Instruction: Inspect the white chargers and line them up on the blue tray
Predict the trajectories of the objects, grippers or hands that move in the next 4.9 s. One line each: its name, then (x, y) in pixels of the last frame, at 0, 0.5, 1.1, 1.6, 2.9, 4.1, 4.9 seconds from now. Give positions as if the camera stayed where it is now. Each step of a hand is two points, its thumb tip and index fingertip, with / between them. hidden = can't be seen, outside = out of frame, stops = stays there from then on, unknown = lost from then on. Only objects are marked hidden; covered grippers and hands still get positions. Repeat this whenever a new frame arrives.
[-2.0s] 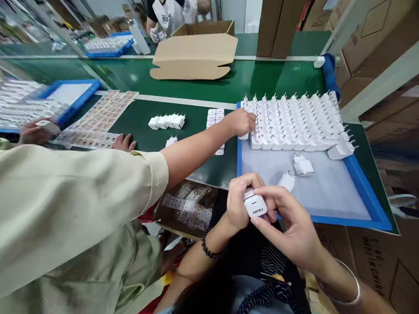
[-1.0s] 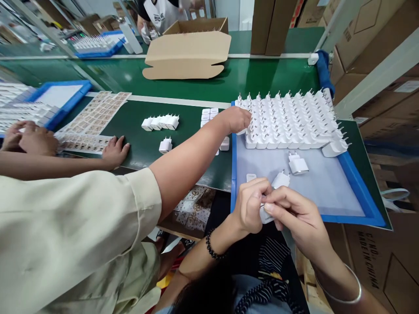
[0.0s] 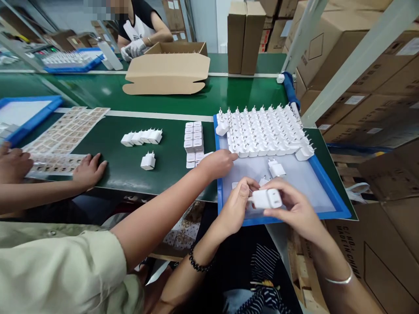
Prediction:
white charger: (266, 199) (319, 156) (304, 152) (305, 150) hidden (304, 154) (304, 154)
left hand: (247, 182)/(261, 192) (256, 198)/(256, 206) (256, 199)/(256, 209) (256, 201)/(255, 209) (254, 205)/(254, 212) (256, 206)/(257, 213) (255, 206)/(258, 212)
right hand: (262, 207)/(263, 193) (309, 161)/(314, 152) (299, 154)/(302, 155) (295, 152)/(300, 147) (223, 132)/(219, 130) (224, 165)/(223, 158) (221, 135)/(215, 133)

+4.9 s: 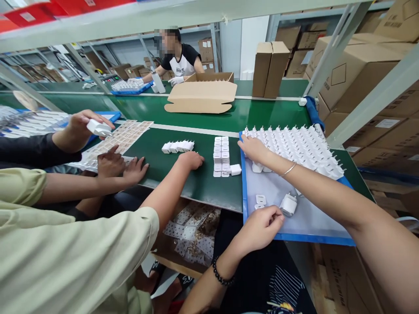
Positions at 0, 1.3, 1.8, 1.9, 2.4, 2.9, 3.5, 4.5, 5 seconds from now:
white charger: hidden (251, 174) (250, 173) (251, 172) (251, 171) (248, 154) (248, 157) (248, 161) (249, 156)
right hand: (248, 147)/(242, 146) (253, 169)/(248, 167) (258, 173)/(250, 171) (256, 173)/(249, 170) (255, 173)/(253, 170) (253, 155)/(250, 153) (249, 159)/(246, 157) (250, 165)/(249, 159) (253, 157)/(245, 147)

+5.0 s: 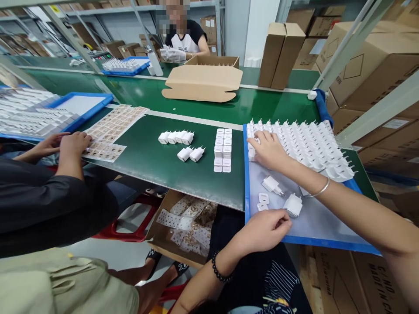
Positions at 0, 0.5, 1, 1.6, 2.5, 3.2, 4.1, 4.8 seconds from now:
white charger: (346, 173) (346, 173) (346, 173) (346, 173) (268, 169) (255, 161) stops
white charger: (306, 191) (306, 191) (306, 191) (306, 191) (306, 191) (306, 191) (316, 183) (242, 199)
white charger: (271, 184) (266, 182) (263, 167) (264, 161) (261, 159) hidden hidden hidden
left hand: (290, 224)/(291, 231) (291, 224)/(292, 231) (262, 177)/(263, 167) (259, 164)/(261, 159) (261, 181)/(251, 164) (252, 163)/(250, 156) (264, 206)/(268, 195) (251, 203)/(238, 192)
right hand: (257, 153)/(249, 141) (265, 179)/(269, 173) (269, 167)/(266, 165) (346, 172)/(354, 167) (272, 168)/(280, 177) (261, 170)/(260, 175) (322, 202)/(306, 191) (266, 194)/(263, 189)

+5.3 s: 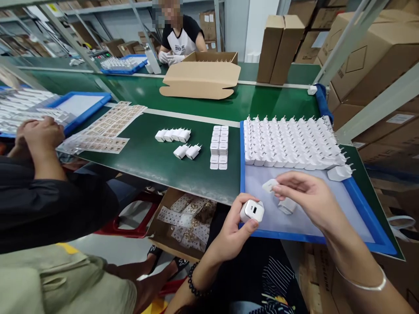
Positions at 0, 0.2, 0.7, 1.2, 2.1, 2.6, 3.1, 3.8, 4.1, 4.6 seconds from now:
white charger: (251, 212) (254, 215) (253, 221) (255, 221) (256, 216) (254, 209) (253, 198) (256, 208) (258, 215) (266, 226)
white charger faceplate: (270, 186) (273, 211) (266, 221) (267, 222) (266, 220) (260, 212) (258, 200) (259, 212) (261, 220) (266, 231)
left hand: (256, 220)/(258, 205) (262, 231)/(263, 207) (269, 243)/(269, 211) (274, 243)/(271, 212) (270, 238)/(271, 212) (250, 212)/(262, 202) (268, 219)/(259, 193) (254, 207)/(262, 204) (262, 216)/(269, 213) (262, 210)/(270, 227)
right hand: (268, 188)/(271, 186) (274, 211)/(279, 210) (262, 222)/(273, 221) (263, 222)/(274, 212) (260, 214)/(275, 214) (259, 208)/(268, 211) (268, 203)/(261, 190) (261, 217)/(268, 212) (264, 222)/(275, 222) (264, 209)/(278, 214)

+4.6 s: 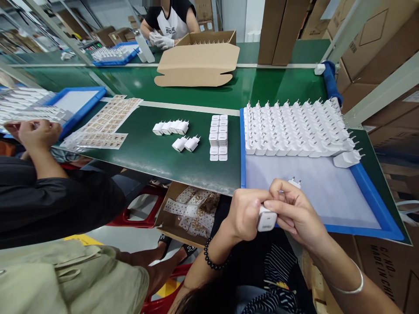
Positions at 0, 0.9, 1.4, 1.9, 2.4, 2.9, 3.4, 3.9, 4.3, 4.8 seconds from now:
white charger: (265, 218) (273, 189) (274, 186) (342, 153) (344, 159) stops
white charger: (294, 184) (294, 184) (294, 184) (294, 184) (294, 184) (294, 184) (293, 191) (294, 188) (283, 208) (282, 212)
white charger faceplate: (266, 222) (276, 181) hidden hidden hidden hidden hidden hidden hidden hidden
white charger faceplate: hidden hidden hidden (260, 195) (260, 195) (284, 202) (318, 212) (316, 201) (299, 213) (300, 219)
left hand: (261, 202)/(270, 217) (261, 173)/(270, 175) (275, 181)/(271, 179) (253, 192)/(259, 195) (261, 194)/(263, 184) (245, 181)/(254, 179) (275, 182)/(302, 186) (288, 196)/(295, 183) (291, 224)/(292, 209) (291, 231)/(291, 214)
right hand: (264, 200)/(279, 205) (275, 194)/(273, 175) (276, 201)/(266, 189) (336, 152)/(331, 155) (302, 197)/(276, 187) (256, 191)/(254, 190) (314, 208)/(316, 211) (317, 202)/(318, 203) (299, 207)/(301, 214) (300, 209)/(304, 221)

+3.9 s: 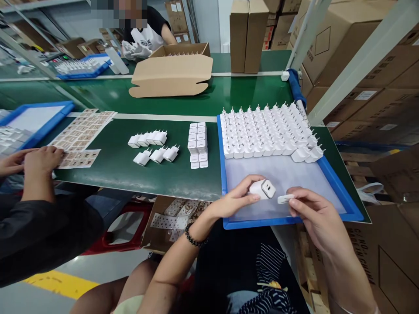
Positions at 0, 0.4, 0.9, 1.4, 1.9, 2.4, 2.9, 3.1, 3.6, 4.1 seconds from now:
white charger: (263, 189) (250, 211) (250, 215) (248, 216) (248, 217) (248, 220) (246, 215) (239, 213) (240, 213) (252, 227)
white charger faceplate: (285, 199) (263, 214) (263, 220) (260, 221) (259, 220) (258, 224) (252, 218) (242, 213) (243, 214) (256, 228)
left hand: (262, 197)/(268, 183) (260, 225)/(265, 210) (260, 232)/(264, 215) (260, 233)/(264, 217) (261, 233)/(263, 216) (263, 239)/(263, 221) (253, 229)/(261, 217) (231, 190)/(253, 210) (235, 185)/(251, 213) (250, 204)/(264, 226)
right hand: (288, 200)/(290, 200) (267, 207)/(270, 214) (267, 210)/(272, 220) (264, 213)/(268, 223) (262, 216)/(266, 219) (260, 217)/(281, 219) (254, 217)/(263, 215) (250, 221)/(245, 201) (251, 223)/(248, 206) (250, 231)/(258, 225)

